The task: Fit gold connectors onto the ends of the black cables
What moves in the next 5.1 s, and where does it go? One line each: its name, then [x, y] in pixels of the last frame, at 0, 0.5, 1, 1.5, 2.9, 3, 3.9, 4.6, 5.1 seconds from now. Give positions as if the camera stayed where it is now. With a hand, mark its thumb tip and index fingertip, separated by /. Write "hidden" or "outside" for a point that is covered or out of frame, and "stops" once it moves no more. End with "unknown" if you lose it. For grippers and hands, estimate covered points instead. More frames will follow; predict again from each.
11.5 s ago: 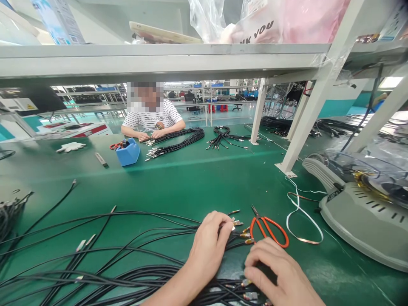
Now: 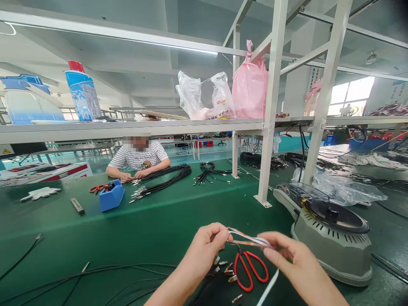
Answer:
red-handled scissors: [249, 267] [249, 244] [249, 226] [248, 213] [252, 219] stops
bunch of white twist ties: [252, 242] [248, 181] [253, 211] [259, 219] stops
loose bunch of black cables with gold connectors: [163, 278] hidden hidden hidden [169, 269] [169, 263] [167, 264] [174, 254] [174, 254]
small bundle of black cables with metal tips: hidden hidden hidden hidden outside outside outside [197, 290] [193, 287]
left hand: [232, 228]/[233, 243] [246, 180]/[245, 180] [242, 209]/[240, 211] [232, 214]/[234, 210] [203, 258]/[206, 265] [202, 251]/[204, 255] [202, 268]/[202, 273] [208, 298]/[210, 298] [202, 297]/outside

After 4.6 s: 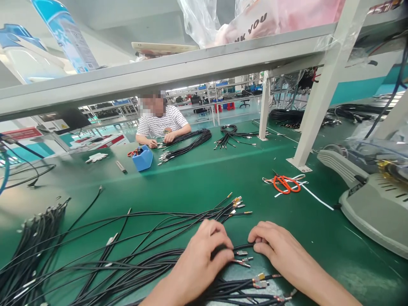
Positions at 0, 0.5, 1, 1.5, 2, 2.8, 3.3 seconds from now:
small bundle of black cables with metal tips: [220, 253] [215, 249] [227, 241] [252, 244] [253, 249] [264, 243] [251, 246]
small metal connector: hidden hidden [255, 225] [268, 246] [276, 229] [276, 240] [265, 221]
left hand: [231, 250]/[234, 250] [226, 247]/[229, 256] [245, 233]/[241, 238] [263, 236]/[259, 248] [277, 230]/[275, 239] [273, 243]/[278, 249] [258, 226]/[259, 241]
right hand: [260, 242]/[253, 248] [259, 236]/[253, 246] [267, 261]/[269, 277] [263, 231]/[260, 244] [266, 263]/[265, 279] [279, 229]/[288, 250] [270, 251]/[263, 256]

